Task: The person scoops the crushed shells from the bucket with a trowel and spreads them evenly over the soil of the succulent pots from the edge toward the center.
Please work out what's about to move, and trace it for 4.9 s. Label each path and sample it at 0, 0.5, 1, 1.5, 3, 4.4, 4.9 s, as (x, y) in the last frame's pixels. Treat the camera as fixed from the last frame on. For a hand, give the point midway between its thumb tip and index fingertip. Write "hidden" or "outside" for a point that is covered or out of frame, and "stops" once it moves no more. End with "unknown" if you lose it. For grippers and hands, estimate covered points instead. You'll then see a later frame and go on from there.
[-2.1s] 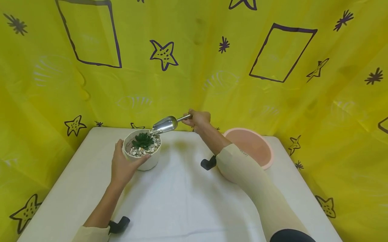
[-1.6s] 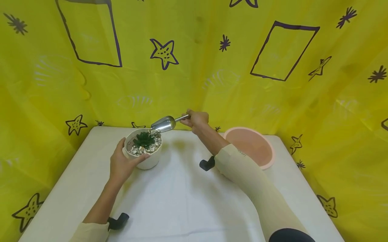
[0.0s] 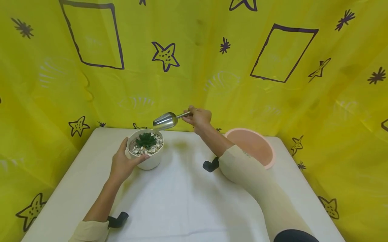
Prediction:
metal scoop trowel: (169, 120) (189, 127) (219, 127) (248, 128) (243, 142) (247, 150) (252, 158)
left hand: (139, 147) (140, 146) (157, 144) (182, 140) (234, 151) unknown
right hand: (193, 107) (215, 113) (249, 114) (277, 118) (248, 127) (248, 133) (257, 139)

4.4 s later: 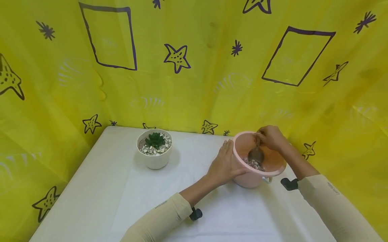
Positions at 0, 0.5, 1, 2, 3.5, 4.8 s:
metal scoop trowel: (256, 153) (261, 162) (256, 162) (248, 160) hidden (265, 144)
right hand: (258, 137) (267, 143) (267, 145) (260, 146) unknown

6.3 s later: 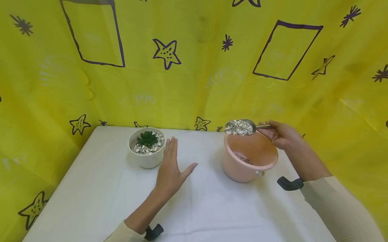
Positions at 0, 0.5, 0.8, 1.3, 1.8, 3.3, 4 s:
metal scoop trowel: (244, 127) (215, 121) (197, 120) (178, 125) (175, 130) (176, 125) (177, 125)
left hand: (189, 151) (160, 145) (148, 146) (145, 147) (144, 147) (144, 145) (143, 144)
right hand: (269, 121) (241, 112) (223, 110) (203, 114) (199, 117) (201, 112) (201, 111)

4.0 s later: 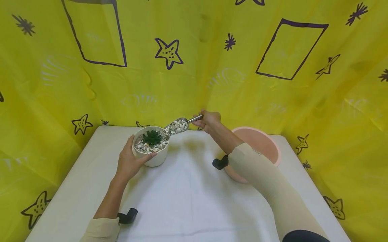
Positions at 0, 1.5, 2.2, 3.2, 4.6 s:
left hand: (145, 144) (149, 143) (151, 144) (153, 143) (155, 146)

